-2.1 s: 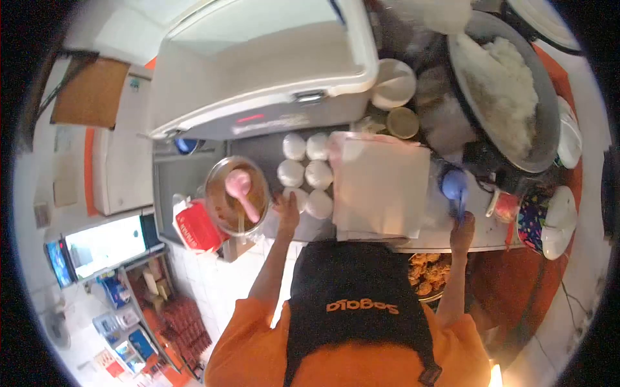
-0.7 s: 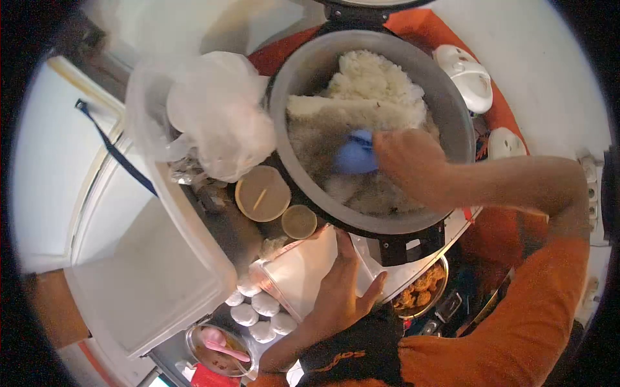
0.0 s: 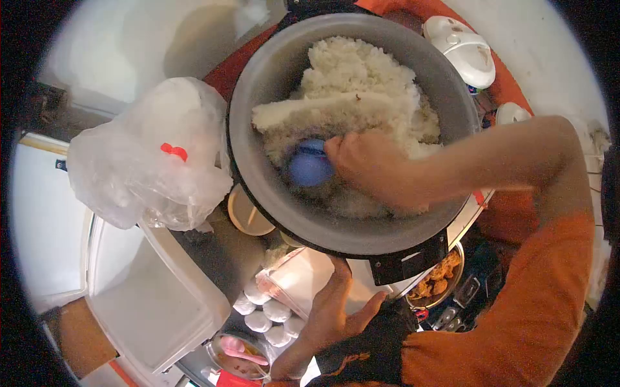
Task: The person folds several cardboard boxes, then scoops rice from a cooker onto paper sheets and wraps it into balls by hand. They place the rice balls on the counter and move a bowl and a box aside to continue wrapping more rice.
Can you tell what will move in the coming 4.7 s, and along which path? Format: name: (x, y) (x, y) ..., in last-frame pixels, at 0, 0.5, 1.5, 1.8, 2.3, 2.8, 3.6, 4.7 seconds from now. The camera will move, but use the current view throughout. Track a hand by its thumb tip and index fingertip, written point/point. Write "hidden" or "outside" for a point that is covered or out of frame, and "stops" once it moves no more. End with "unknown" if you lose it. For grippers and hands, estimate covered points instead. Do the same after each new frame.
blue plastic rice scoop: (311, 164) (337, 205) (330, 288) (360, 253) (399, 226) stops
paper-wrapped rice ball: hidden hidden (328, 279) (328, 286) (330, 283) (325, 279) (344, 290) (339, 290)
left hand: (381, 295)/(338, 252) (384, 298)/(339, 249) (341, 317)/(301, 304) (343, 321)/(309, 308) (346, 321)/(332, 309) (345, 316)/(338, 307) (327, 310)/(320, 300) (319, 308)/(320, 302)
right hand: (347, 165)/(339, 149) (396, 215)/(398, 203) (339, 301)/(354, 286) (369, 275)/(385, 264) (368, 311)/(356, 303) (360, 315)/(351, 311) (352, 273)/(354, 266) (363, 285)/(354, 284)

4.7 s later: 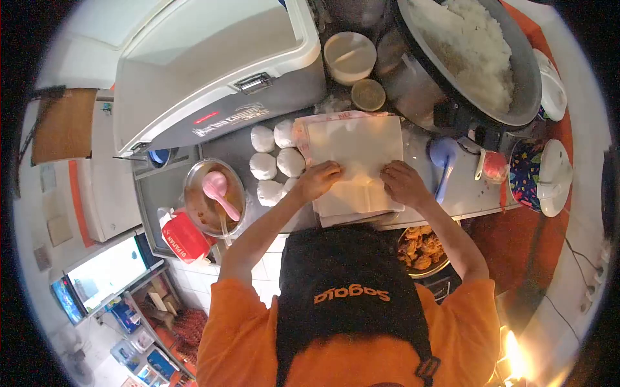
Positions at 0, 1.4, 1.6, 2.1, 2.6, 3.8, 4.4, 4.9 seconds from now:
blue plastic rice scoop: (444, 157) (444, 157) (444, 157) (444, 157) (444, 157) (467, 165) (592, 181) (450, 6)
metal sauce bowl with pink ladle: (214, 197) (214, 197) (214, 197) (206, 200) (127, 227) (143, 205) stops
small crumpled clear plastic bag: (239, 228) (239, 228) (239, 228) (239, 228) (239, 228) (239, 214) (284, 154) (336, 94)
paper-wrapped rice ball: (361, 179) (293, 199) (277, 205) (239, 152) (233, 154) (242, 146) stops
left hand: (336, 180)/(342, 174) (281, 202)/(278, 184) (229, 234)/(228, 221) (206, 233)/(203, 230) (140, 250)/(141, 247) (242, 218)/(238, 210) (351, 115)/(346, 102) (443, 75)/(401, 16)
right hand: (390, 182)/(383, 175) (286, 220)/(282, 192) (268, 213)/(269, 191) (224, 161)/(234, 135) (228, 157)/(221, 145) (460, 180)/(468, 175) (574, 197)/(577, 190) (487, 38)/(489, 32)

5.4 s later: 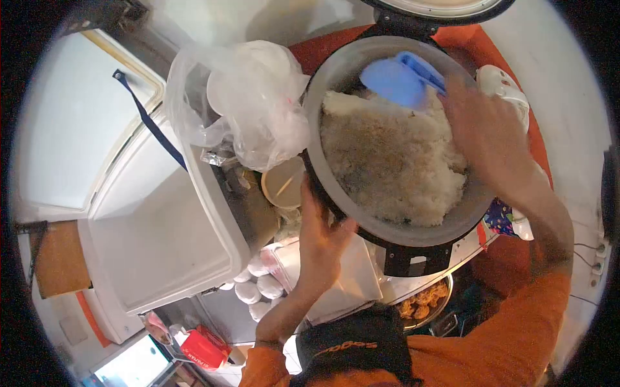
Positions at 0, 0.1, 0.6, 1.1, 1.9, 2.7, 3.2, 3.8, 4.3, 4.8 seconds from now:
blue plastic rice scoop: (397, 80) (371, 101) (388, 105) (386, 109) (372, 194) (377, 199) (412, 144) (326, 282) (383, 253) (395, 245)
left hand: (354, 220)/(308, 172) (343, 201)/(306, 167) (331, 186)/(305, 156) (316, 187)/(299, 150) (321, 178)/(303, 146) (318, 181)/(299, 147) (314, 272)/(305, 236) (328, 309)/(300, 286) (331, 317)/(314, 298) (328, 316)/(327, 308)
right hand: (439, 120)/(439, 106) (424, 123)/(425, 112) (427, 122)/(430, 115) (443, 146)/(443, 138) (406, 207)/(423, 210) (407, 213)/(426, 208) (453, 190)/(459, 208) (331, 296)/(347, 284) (383, 266)/(399, 263) (354, 307)/(346, 298)

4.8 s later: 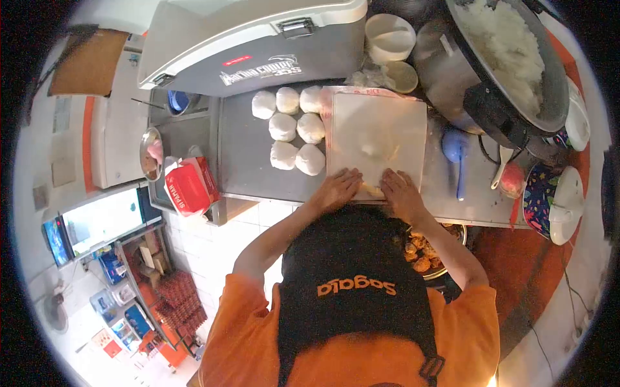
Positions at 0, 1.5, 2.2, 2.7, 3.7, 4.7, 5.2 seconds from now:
blue plastic rice scoop: (456, 149) (456, 149) (456, 149) (456, 149) (456, 149) (456, 149) (466, 157)
paper-wrapped rice ball: (376, 145) (379, 164) (386, 165) (387, 166) (380, 163) (345, 192) (260, 132)
left hand: (355, 191)/(359, 180) (365, 149)/(366, 147) (377, 169)/(387, 154) (379, 162)/(385, 144) (362, 163)/(367, 154) (343, 179)/(353, 176) (254, 124)/(249, 125)
right hand: (385, 196)/(383, 180) (404, 158)/(407, 155) (404, 145)/(408, 141) (411, 143)/(417, 141) (401, 163)/(398, 153) (366, 184)/(378, 154) (468, 187)/(474, 183)

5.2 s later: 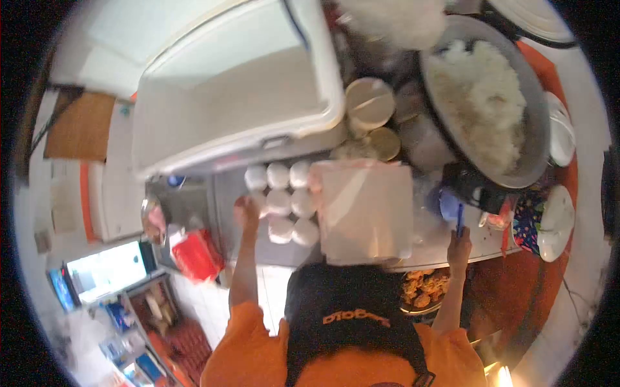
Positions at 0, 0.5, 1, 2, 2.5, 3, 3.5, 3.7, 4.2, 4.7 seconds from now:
blue plastic rice scoop: (451, 205) (467, 78) (432, 111) (470, 202) (441, 84) (436, 114) (449, 218) (369, 215) (374, 214) (436, 204)
paper-wrapped rice ball: hidden hidden hidden (378, 214) (391, 223) (391, 223) (368, 213) (368, 211) (365, 214) (365, 214)
left hand: (249, 197)/(244, 197) (436, 189)/(422, 117) (447, 184)/(440, 116) (353, 226)/(343, 191) (447, 176)/(429, 113) (444, 180)/(443, 134) (358, 234)/(345, 190) (353, 242)/(336, 198) (349, 241)/(334, 201) (347, 258)/(349, 247)
right hand: (454, 234)/(460, 229) (497, 107)/(500, 108) (455, 141)/(459, 139) (479, 238)/(472, 235) (469, 116)/(470, 113) (464, 147)/(470, 148) (463, 238)/(455, 242) (385, 229)/(397, 221) (383, 224)/(400, 226) (381, 257)/(381, 240)

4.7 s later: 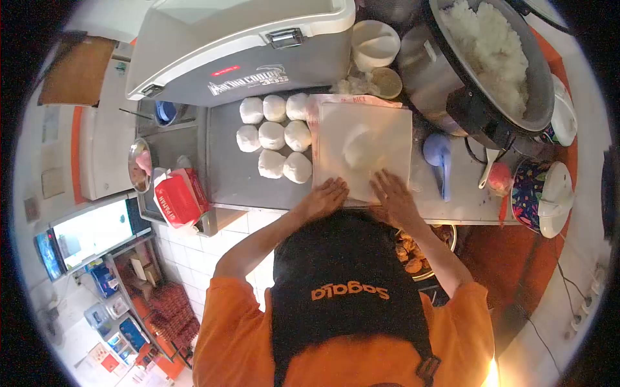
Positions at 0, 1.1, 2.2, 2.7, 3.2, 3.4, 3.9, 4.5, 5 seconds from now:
blue plastic rice scoop: (438, 154) (438, 154) (438, 154) (438, 154) (438, 154) (438, 154) (438, 154) (559, 205) (455, 29)
paper-wrapped rice ball: (363, 152) (364, 168) (374, 166) (364, 172) (362, 154) (363, 162) (258, 178) (244, 155) (244, 155)
left hand: (341, 200)/(344, 188) (351, 160)/(348, 151) (364, 164)/(369, 148) (341, 170)/(347, 163) (342, 150)/(342, 147) (352, 164)/(353, 160) (266, 174)/(269, 171) (287, 157)/(274, 139) (486, 119)/(484, 96)
right hand: (378, 200)/(380, 180) (376, 154)/(382, 148) (384, 123)/(394, 117) (391, 177)/(385, 167) (382, 160)/(382, 151) (380, 172)/(381, 165) (394, 181)/(414, 159) (519, 205)/(518, 199) (465, 30)/(473, 33)

